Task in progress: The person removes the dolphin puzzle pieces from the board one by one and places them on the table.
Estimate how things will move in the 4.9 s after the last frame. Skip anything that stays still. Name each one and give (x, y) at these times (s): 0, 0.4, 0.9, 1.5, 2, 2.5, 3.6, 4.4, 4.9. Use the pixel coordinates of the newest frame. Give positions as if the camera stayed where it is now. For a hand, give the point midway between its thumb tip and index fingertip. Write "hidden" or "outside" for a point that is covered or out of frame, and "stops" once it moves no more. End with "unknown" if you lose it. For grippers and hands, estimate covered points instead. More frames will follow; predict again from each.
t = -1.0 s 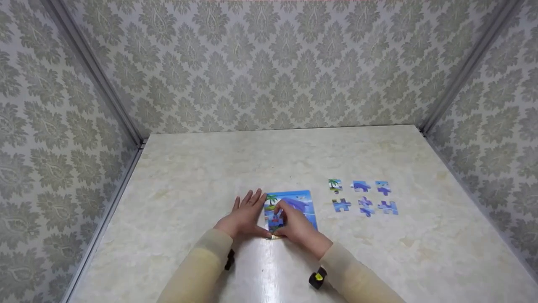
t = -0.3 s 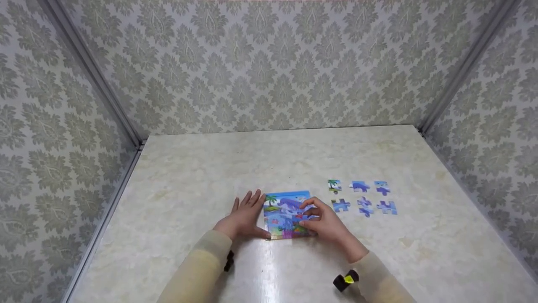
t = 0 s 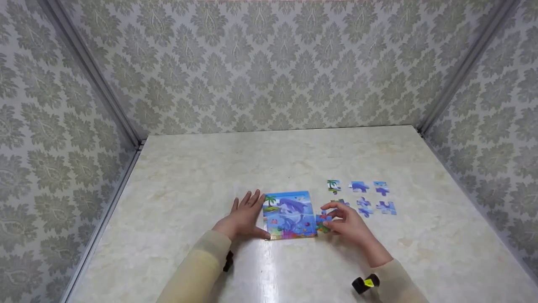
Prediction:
jigsaw piece with red fish and green seabed: (324, 223) (344, 228) stops
blue jigsaw piece with purple coral: (291, 232) (291, 232) (291, 232) (291, 232) (291, 232) (291, 232) (290, 227) (332, 219) (363, 225)
right hand: (317, 214) (337, 220) (340, 219) (331, 208) (297, 211) (287, 218) (291, 219) (330, 214) (358, 217)

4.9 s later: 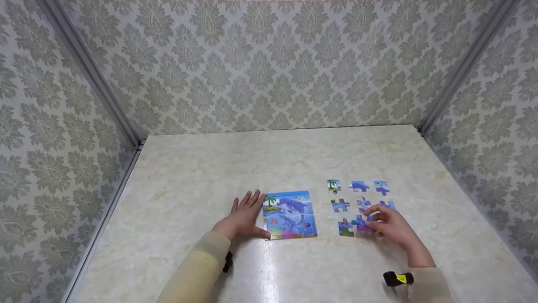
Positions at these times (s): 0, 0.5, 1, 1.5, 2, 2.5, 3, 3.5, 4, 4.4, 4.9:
blue corner jigsaw piece with small fish: (308, 229) (308, 229) (308, 229) (308, 229) (308, 229) (308, 229) (307, 224) (323, 221) (362, 220) (389, 227) (394, 228)
right hand: (358, 216) (365, 222) (367, 220) (345, 209) (313, 211) (297, 220) (297, 219) (318, 214) (355, 214) (382, 220) (389, 221)

